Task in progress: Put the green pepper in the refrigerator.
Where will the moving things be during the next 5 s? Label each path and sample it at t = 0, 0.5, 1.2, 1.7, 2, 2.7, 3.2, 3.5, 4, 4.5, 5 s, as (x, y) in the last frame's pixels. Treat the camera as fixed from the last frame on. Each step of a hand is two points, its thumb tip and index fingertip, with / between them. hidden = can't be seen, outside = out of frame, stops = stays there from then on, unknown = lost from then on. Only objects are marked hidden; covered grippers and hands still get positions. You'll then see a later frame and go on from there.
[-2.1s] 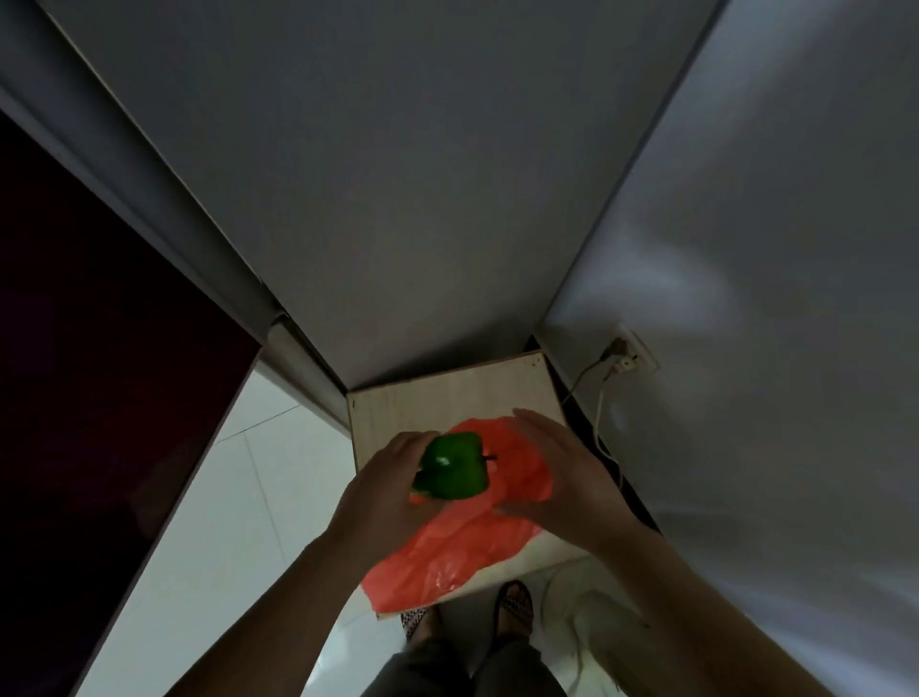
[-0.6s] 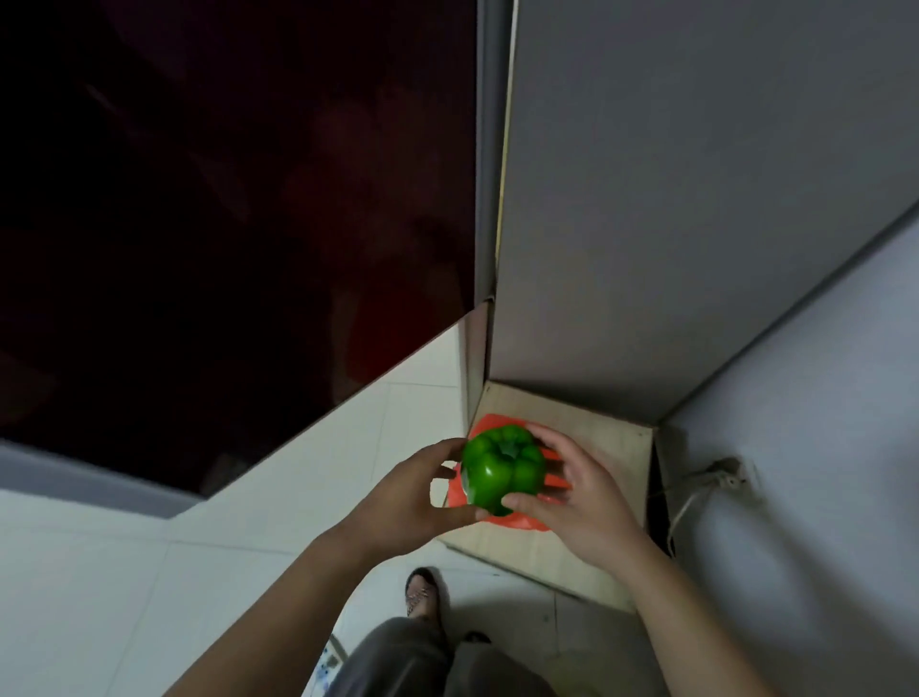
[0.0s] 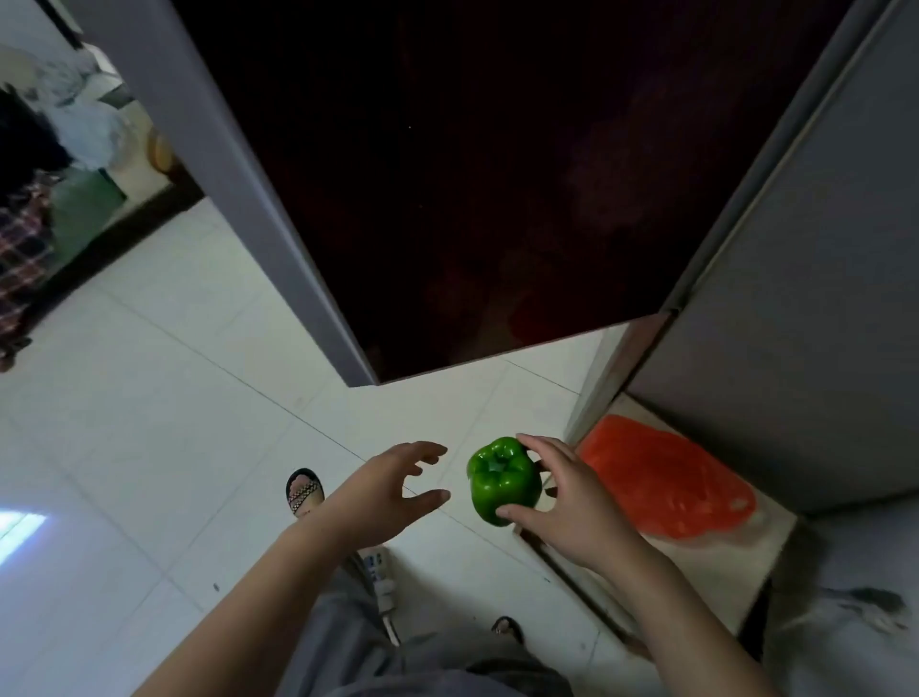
green bell pepper: (504, 480) (260, 429) (152, 256) (285, 104) (396, 59) (646, 27) outside outside outside outside outside
left hand: (451, 488)/(451, 442) (219, 424)/(229, 393) (100, 257)/(115, 239) (253, 116)/(267, 104) (372, 63)/(390, 52) (628, 19)/outside outside outside outside outside outside
right hand: (497, 509)/(511, 431) (244, 451)/(267, 386) (135, 266)/(169, 228) (272, 111)/(299, 84) (383, 65)/(415, 39) (626, 32)/(679, 0) outside outside outside outside outside

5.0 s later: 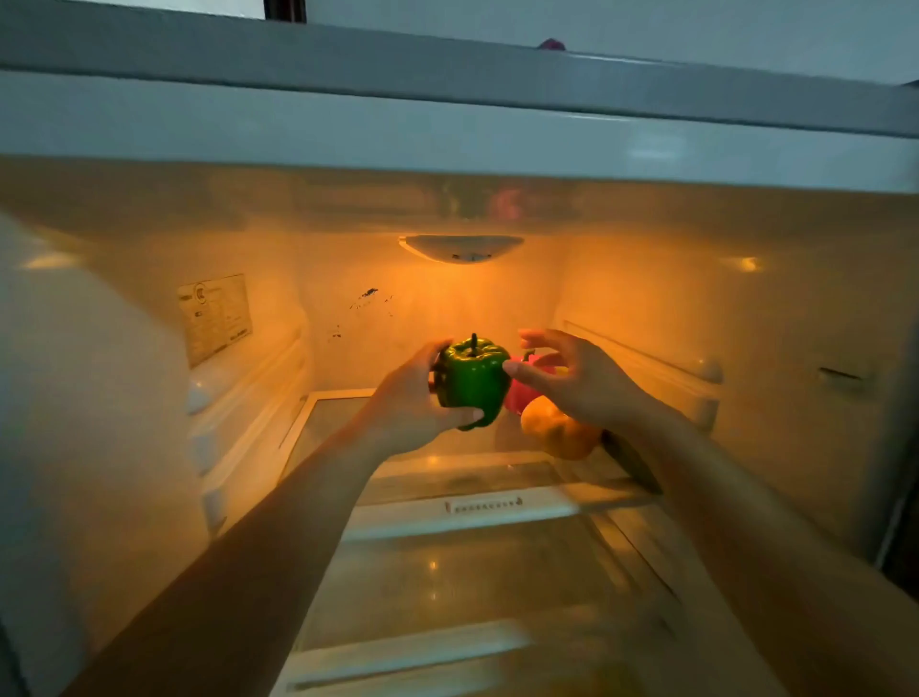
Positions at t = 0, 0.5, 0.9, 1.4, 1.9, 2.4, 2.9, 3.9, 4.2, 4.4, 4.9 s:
left hand: (484, 411)/(458, 334) (481, 405)/(461, 359) (477, 403)/(466, 354) (482, 401)/(447, 343) (461, 415)/(411, 364) (442, 588)/(410, 502) outside outside outside outside outside
right hand: (503, 362)/(514, 326) (513, 369)/(522, 348) (514, 384)/(519, 341) (513, 375)/(524, 336) (513, 395)/(516, 353) (498, 550)/(496, 501) outside outside outside outside outside

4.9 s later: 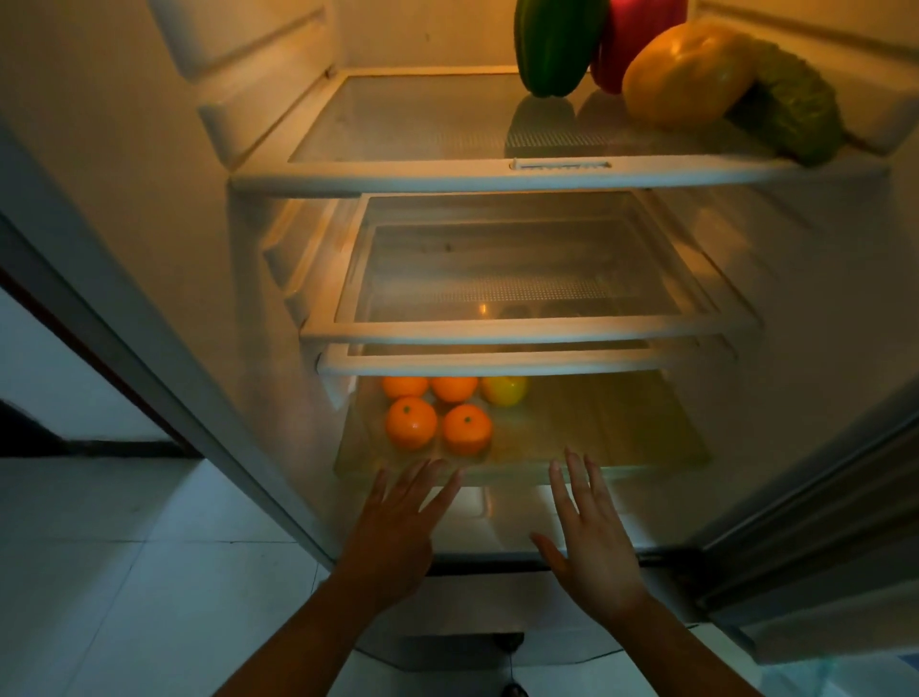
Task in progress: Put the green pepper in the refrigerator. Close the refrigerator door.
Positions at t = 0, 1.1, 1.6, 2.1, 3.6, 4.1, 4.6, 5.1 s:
dark red refrigerator door: (862, 668) (862, 668) (862, 668) (862, 668) outside hidden hidden hidden
clear plastic crisper drawer: (517, 434) (516, 403) (478, 418) (478, 418) (478, 418) (478, 418) (478, 418) hidden
left hand: (422, 560)/(455, 473) (465, 499)/(459, 421) (481, 598)/(478, 530) outside outside unknown
right hand: (530, 539)/(557, 460) (525, 485)/(547, 421) (549, 634)/(579, 559) outside unknown

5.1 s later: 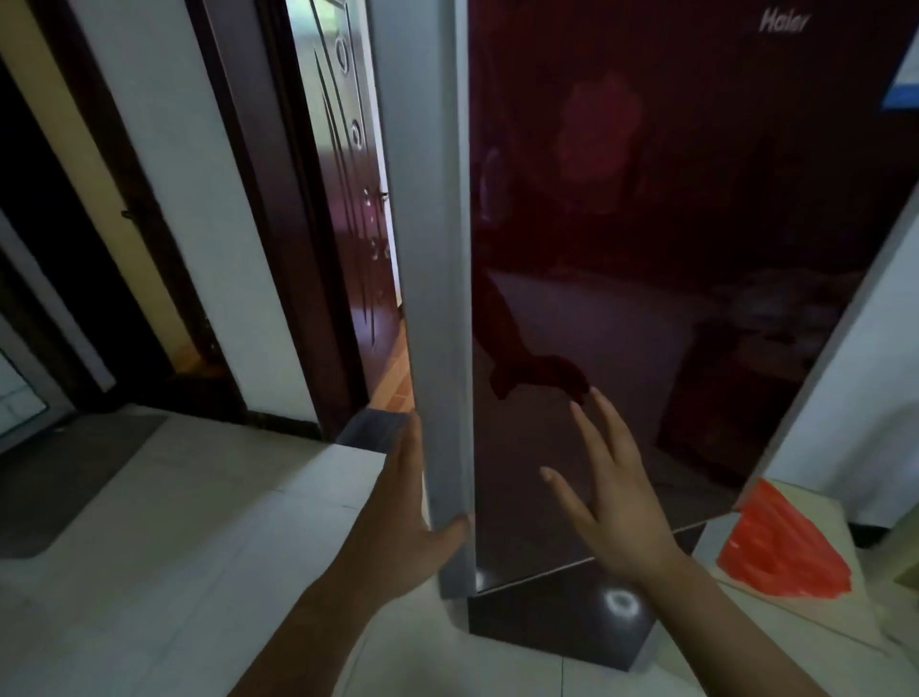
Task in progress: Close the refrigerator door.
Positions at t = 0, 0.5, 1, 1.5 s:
dark red refrigerator door: (646, 266) (625, 223) (629, 210) (642, 210)
left hand: (479, 513)/(423, 409) (463, 366)/(431, 294) (508, 341)/(505, 268) (512, 343)/(507, 274)
right hand: (547, 469)/(574, 400) (558, 361)/(576, 308) (564, 341)/(582, 287) (570, 354)/(581, 303)

